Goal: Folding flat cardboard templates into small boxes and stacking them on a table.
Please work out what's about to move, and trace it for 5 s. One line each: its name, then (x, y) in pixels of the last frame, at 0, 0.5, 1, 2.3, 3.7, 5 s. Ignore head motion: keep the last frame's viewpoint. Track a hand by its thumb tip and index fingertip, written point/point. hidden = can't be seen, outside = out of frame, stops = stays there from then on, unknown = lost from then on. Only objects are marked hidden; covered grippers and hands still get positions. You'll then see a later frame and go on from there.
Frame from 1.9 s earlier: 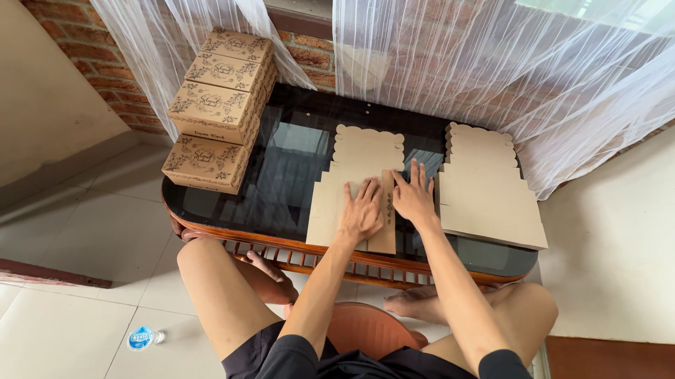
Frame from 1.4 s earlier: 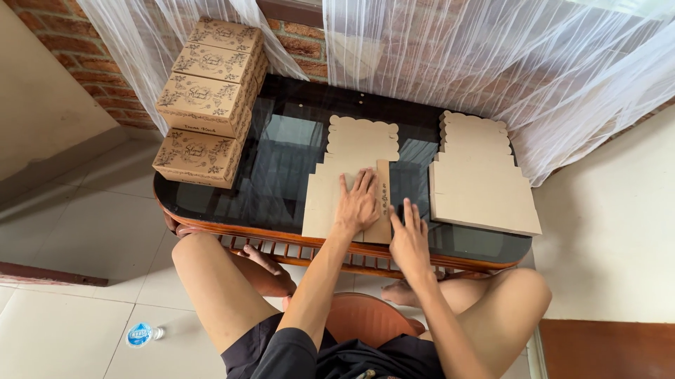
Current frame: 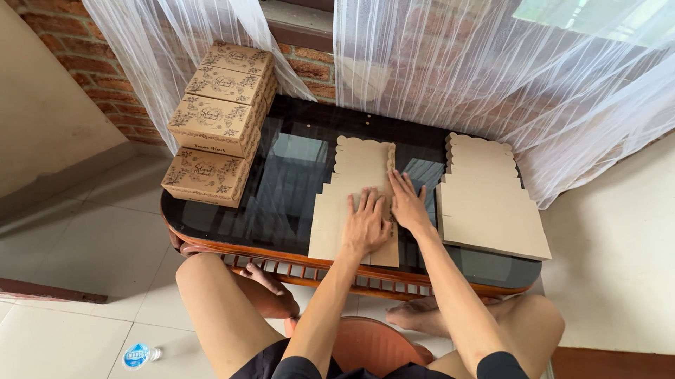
left hand: (384, 222)/(384, 198) (384, 222)/(384, 197) (384, 222)/(384, 197) (361, 204)/(366, 188) (361, 200)/(364, 192) (364, 201)/(367, 194)
right hand: (396, 197)/(389, 173) (394, 186)/(391, 166) (394, 179)/(392, 155) (377, 244)/(371, 240) (370, 196)/(375, 177) (391, 172)/(397, 148)

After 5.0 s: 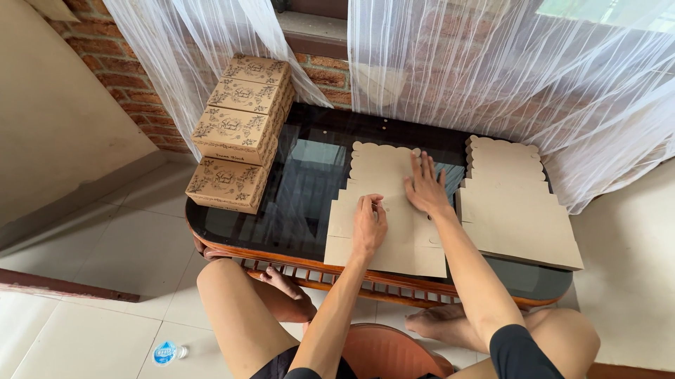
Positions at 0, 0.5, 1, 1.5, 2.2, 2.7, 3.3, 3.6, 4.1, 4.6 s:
left hand: (379, 207)/(381, 199) (379, 206)/(381, 199) (378, 206)/(381, 198) (368, 227)/(370, 215) (380, 257)/(352, 235) (376, 258)/(338, 240) (407, 277)/(400, 247) (386, 273)/(373, 251) (385, 265)/(360, 244) (374, 281)/(358, 264)
right hand: (407, 177)/(412, 153) (405, 177)/(414, 162) (381, 236)/(387, 210) (382, 232)/(389, 210) (377, 233)/(391, 212) (377, 237)/(391, 211) (386, 227)/(388, 212) (376, 239)/(388, 213) stops

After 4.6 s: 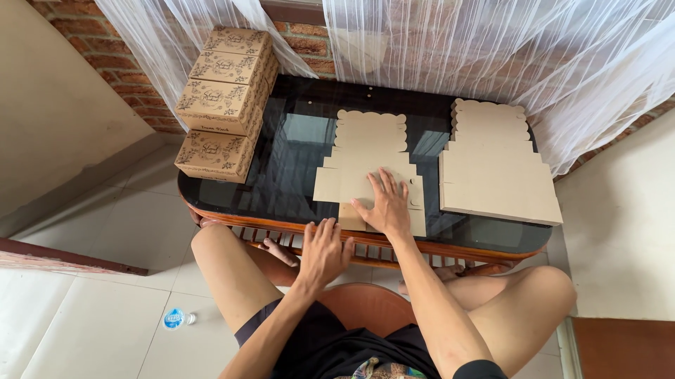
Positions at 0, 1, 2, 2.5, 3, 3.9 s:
left hand: (353, 239)/(339, 225) (356, 208)/(327, 198) (363, 194)/(351, 178) (360, 206)/(350, 194) (345, 209)/(340, 213) (345, 176)/(328, 163)
right hand: (351, 201)/(368, 176) (356, 198)/(368, 177) (362, 194)/(367, 177) stops

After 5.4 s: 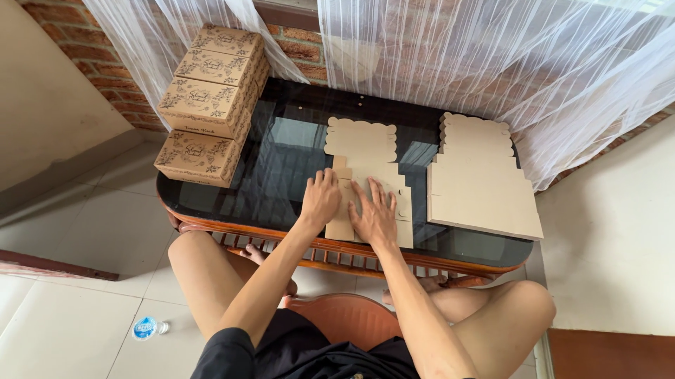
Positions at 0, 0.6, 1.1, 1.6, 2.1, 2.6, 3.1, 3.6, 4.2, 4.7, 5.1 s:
scalloped cardboard box template: (362, 180) (363, 181) (365, 181) (362, 190) (366, 196) stops
left hand: (335, 189)/(331, 175) (335, 191)/(333, 179) (334, 192)/(333, 183) (319, 186)/(317, 171) (329, 187)/(330, 170) (331, 187)/(333, 173) (330, 187)/(332, 173) (331, 185)/(331, 169) (329, 159)/(328, 144) (330, 149)/(328, 134) (331, 166)/(328, 153)
right hand: (350, 202)/(351, 183) (350, 203)/(351, 184) (339, 185)/(338, 167) (333, 197)/(333, 178) (336, 208)/(332, 187) (344, 201)/(336, 181) (338, 198)/(336, 171) stops

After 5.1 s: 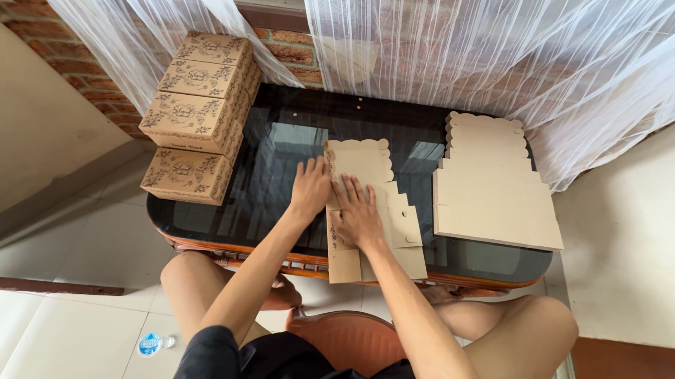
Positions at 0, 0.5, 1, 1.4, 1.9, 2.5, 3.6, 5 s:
scalloped cardboard box template: (368, 208) (367, 209) (367, 209) (364, 210) (366, 210) (360, 211) (356, 210) (349, 193)
left hand: (328, 178)/(325, 164) (326, 206)/(328, 189) (329, 210)/(327, 192) (332, 218)/(327, 199) (395, 265)/(391, 230) (349, 243)/(335, 221) (366, 235)/(358, 208) (361, 270)/(359, 225)
right hand: (336, 215)/(332, 181) (338, 214)/(332, 184) (369, 204)/(371, 181) (375, 212)/(379, 189) (406, 206)/(401, 182) (402, 214)/(392, 192) (399, 212)/(390, 194) (426, 206)/(413, 205)

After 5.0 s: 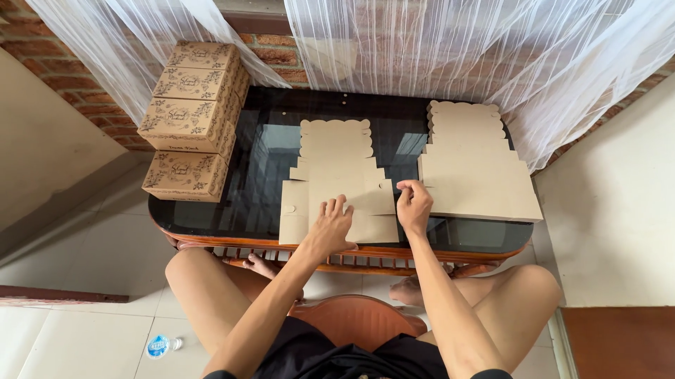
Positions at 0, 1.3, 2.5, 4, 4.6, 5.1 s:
left hand: (353, 251)/(349, 209) (362, 243)/(348, 217) (341, 213)/(342, 201) (366, 205)/(361, 207) (368, 203)/(362, 205) (375, 203)/(368, 209)
right hand: (410, 186)/(398, 187) (405, 187)/(395, 189) (406, 193)/(392, 189) (403, 203)/(398, 204) (382, 211)/(375, 202) (374, 204)/(373, 199)

